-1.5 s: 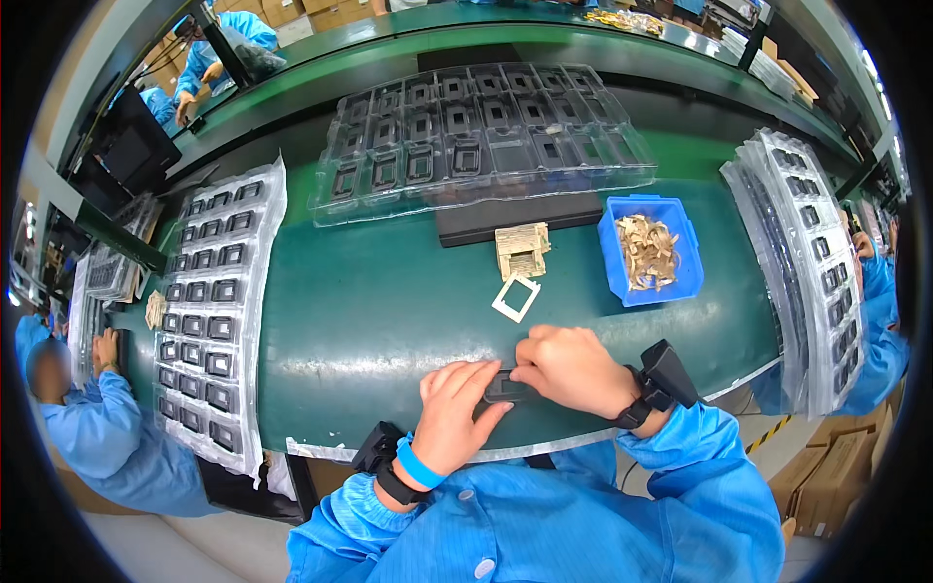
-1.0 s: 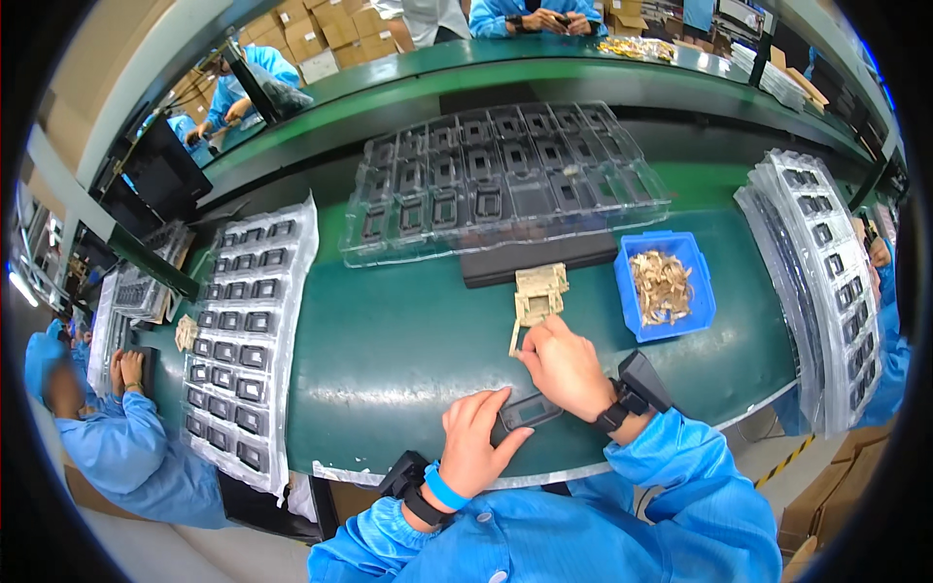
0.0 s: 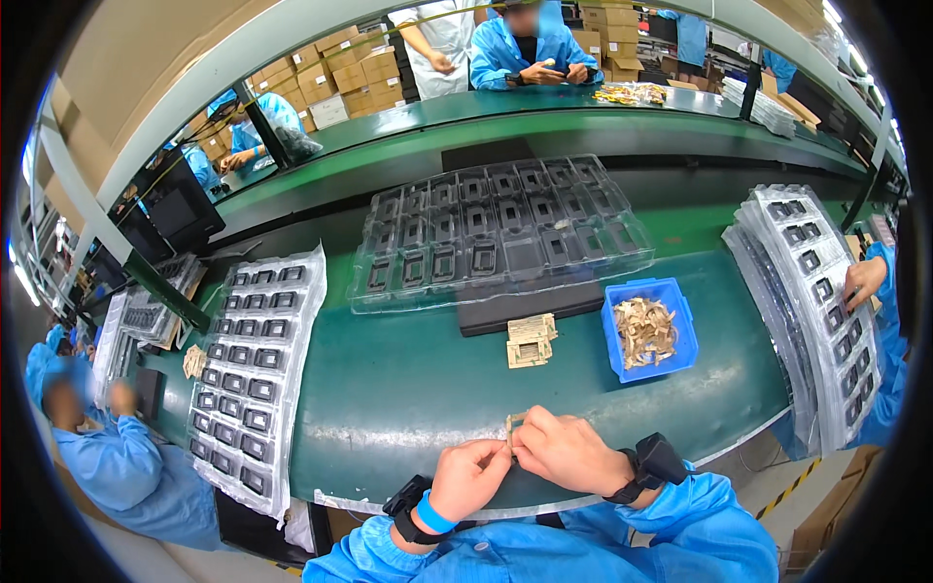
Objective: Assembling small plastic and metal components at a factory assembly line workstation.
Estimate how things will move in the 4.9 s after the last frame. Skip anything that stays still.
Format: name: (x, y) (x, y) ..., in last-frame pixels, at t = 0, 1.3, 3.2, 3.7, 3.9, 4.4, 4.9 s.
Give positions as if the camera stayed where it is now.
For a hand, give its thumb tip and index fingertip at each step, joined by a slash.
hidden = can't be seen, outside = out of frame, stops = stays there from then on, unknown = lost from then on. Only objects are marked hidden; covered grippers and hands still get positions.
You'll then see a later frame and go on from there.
adhesive gasket frame with tan backing: (516, 429) (531, 422) (552, 421) (549, 401) (551, 402) (602, 386) (673, 333)
left hand: (505, 455)/(507, 455) (515, 450)/(519, 453) (531, 443)/(532, 442) (543, 421)/(547, 423) (542, 422)/(549, 427) (566, 401)/(567, 403) (615, 350)/(613, 344)
right hand: (517, 459)/(522, 448) (535, 457)/(529, 446) (575, 404)/(566, 405) (560, 432)/(561, 417) (561, 432)/(562, 417) (616, 388)/(622, 380) (689, 341)/(693, 339)

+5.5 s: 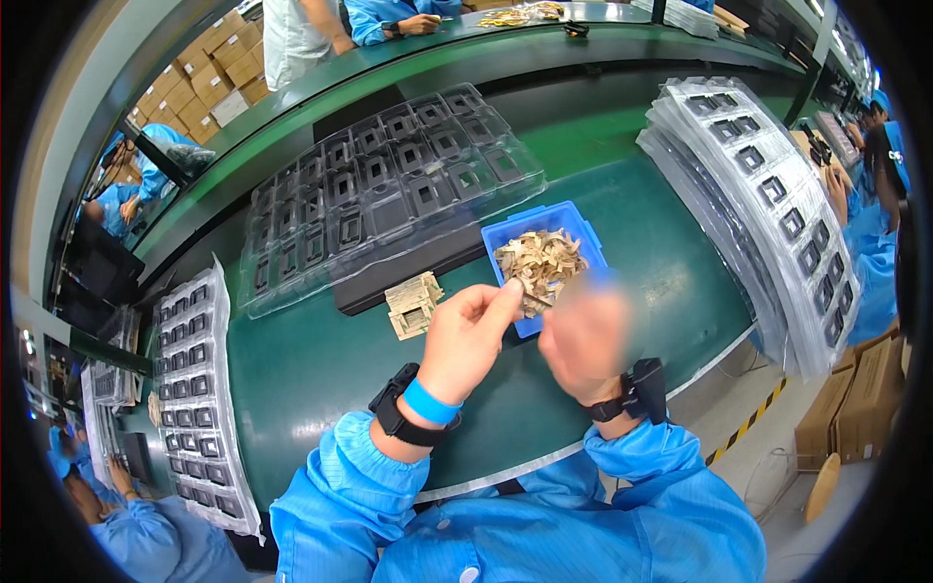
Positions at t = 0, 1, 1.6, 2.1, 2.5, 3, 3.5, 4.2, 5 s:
adhesive gasket frame with tan backing: hidden (459, 377) (449, 421) stops
left hand: (515, 294)/(518, 312) (423, 442)/(391, 403) (442, 457)/(416, 429) (441, 456)/(431, 443) stops
right hand: (550, 323)/(556, 312) (481, 373)/(485, 372) (464, 416)/(471, 414) stops

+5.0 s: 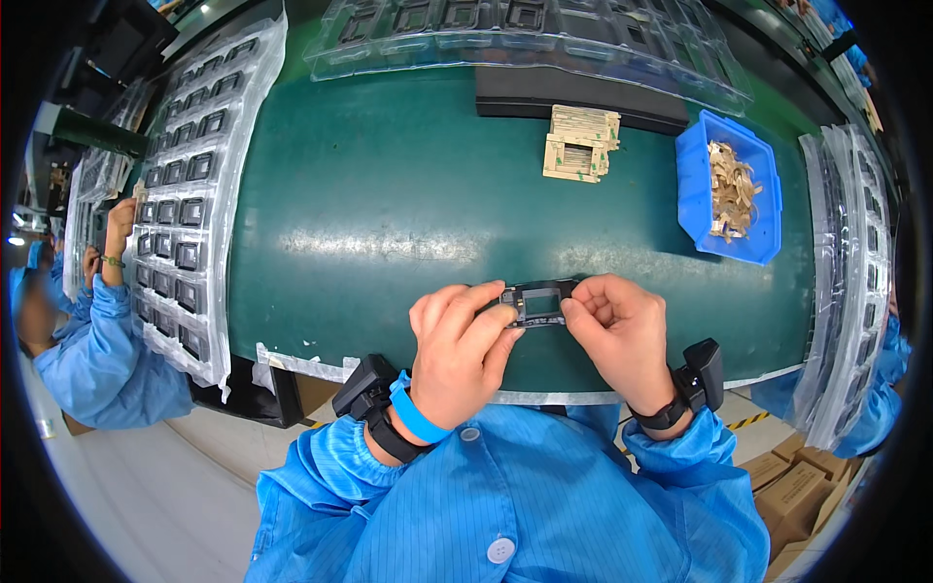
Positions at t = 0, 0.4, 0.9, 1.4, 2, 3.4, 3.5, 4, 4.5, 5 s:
left hand: (510, 337)/(515, 316) (510, 340)/(508, 314) (510, 337)/(497, 294) (514, 340)/(509, 319) (513, 341)/(513, 321) (524, 337)/(504, 283) (530, 345)/(507, 291) (509, 269)/(514, 250) (513, 273)/(516, 256) (515, 274)/(518, 263)
right hand: (568, 307)/(573, 306) (565, 313)/(573, 309) (562, 336)/(568, 334) (568, 305)/(571, 305) (567, 305)/(570, 305) (592, 287)/(594, 270) (588, 284)/(588, 265) (553, 272)/(547, 256) (548, 275)/(552, 270) (548, 273)/(554, 275)

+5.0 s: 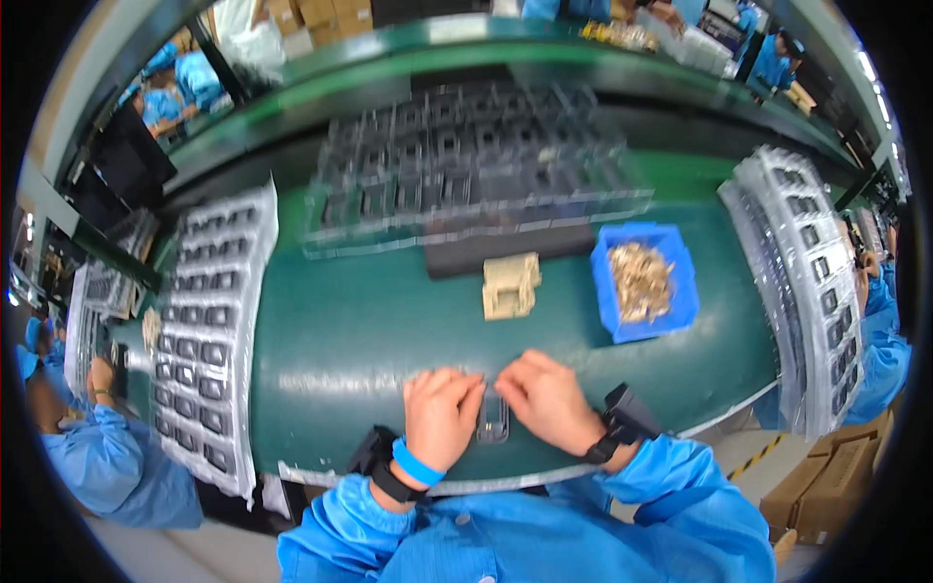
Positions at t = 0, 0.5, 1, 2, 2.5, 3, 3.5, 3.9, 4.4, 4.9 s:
left hand: (479, 393)/(480, 385) (496, 433)/(497, 422) (486, 440)/(498, 424) (481, 440)/(492, 424) (484, 440)/(493, 424) (479, 439)/(492, 426) (484, 444)/(487, 420) (492, 439)/(460, 383) stops
right hand: (504, 388)/(510, 389) (517, 404)/(530, 406) (518, 422)/(504, 403) (482, 401)/(471, 392) (483, 400)/(475, 394) (529, 389)/(526, 384) (653, 297)/(651, 287) (550, 423)/(524, 405) (538, 423)/(520, 404) (491, 408)/(497, 407)

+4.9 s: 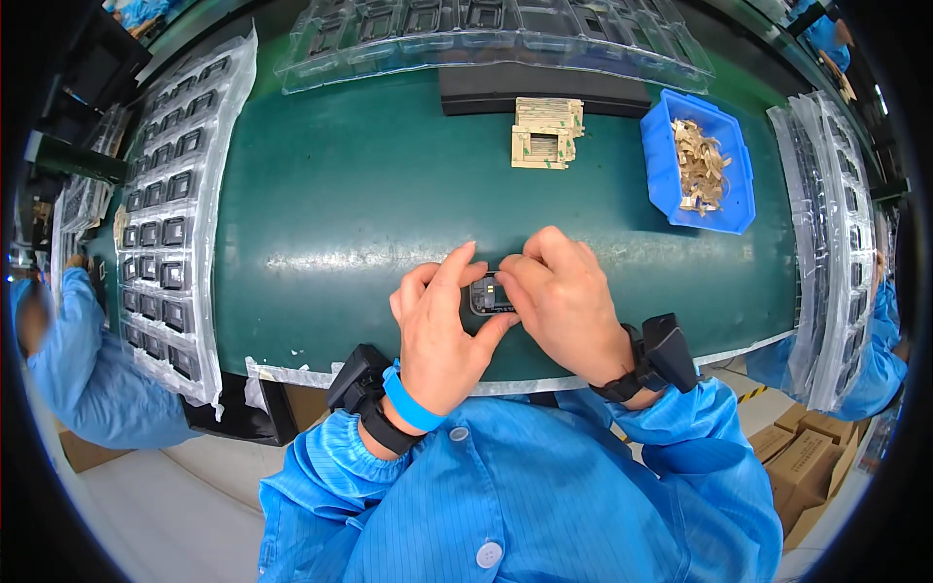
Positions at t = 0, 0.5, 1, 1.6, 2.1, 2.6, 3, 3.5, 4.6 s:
black plastic housing: (499, 294) (510, 283) (513, 292) (514, 296) (536, 307) (537, 311) (530, 310) (543, 301) (539, 294)
tan backing paper strip: hidden hidden hidden hidden hidden (529, 292) (529, 290) (619, 254) hidden
left hand: (506, 324)/(472, 245) (487, 324)/(465, 306) (480, 295)/(480, 281) (484, 330)/(474, 281) (522, 334)/(517, 302) (526, 349)/(518, 314) (528, 350)/(520, 312) (523, 341)/(506, 273) (515, 285)/(514, 278)
right hand: (510, 287)/(518, 286) (533, 299)/(545, 295) (521, 301)/(522, 281) (519, 318)/(515, 288) (535, 292)/(547, 279) (547, 289)/(557, 282) (555, 285)/(561, 283) (644, 260)/(656, 254) (562, 282)/(559, 263)

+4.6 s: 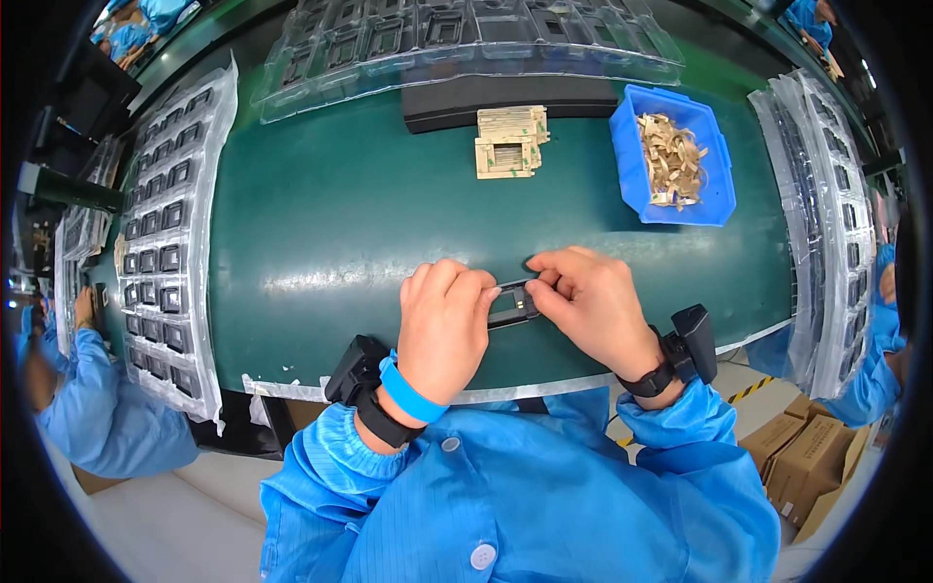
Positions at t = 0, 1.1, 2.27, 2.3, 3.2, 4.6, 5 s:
black plastic housing: (510, 303) (505, 304) hidden hidden (497, 25) stops
adhesive gasket frame with tan backing: hidden hidden hidden hidden (506, 153) (513, 263) (517, 268)
left hand: (489, 295)/(488, 288) (478, 294)/(480, 293) (478, 295)/(470, 267) (475, 293)/(467, 266) (497, 320)/(481, 255) (490, 302)/(488, 299) (492, 310)/(496, 307)
right hand: (537, 289)/(533, 271) (523, 296)/(529, 285) (526, 37)/(541, 41) (520, 37)/(539, 42) (508, 278)/(509, 265) (514, 302)/(521, 292) (515, 313)/(520, 300)

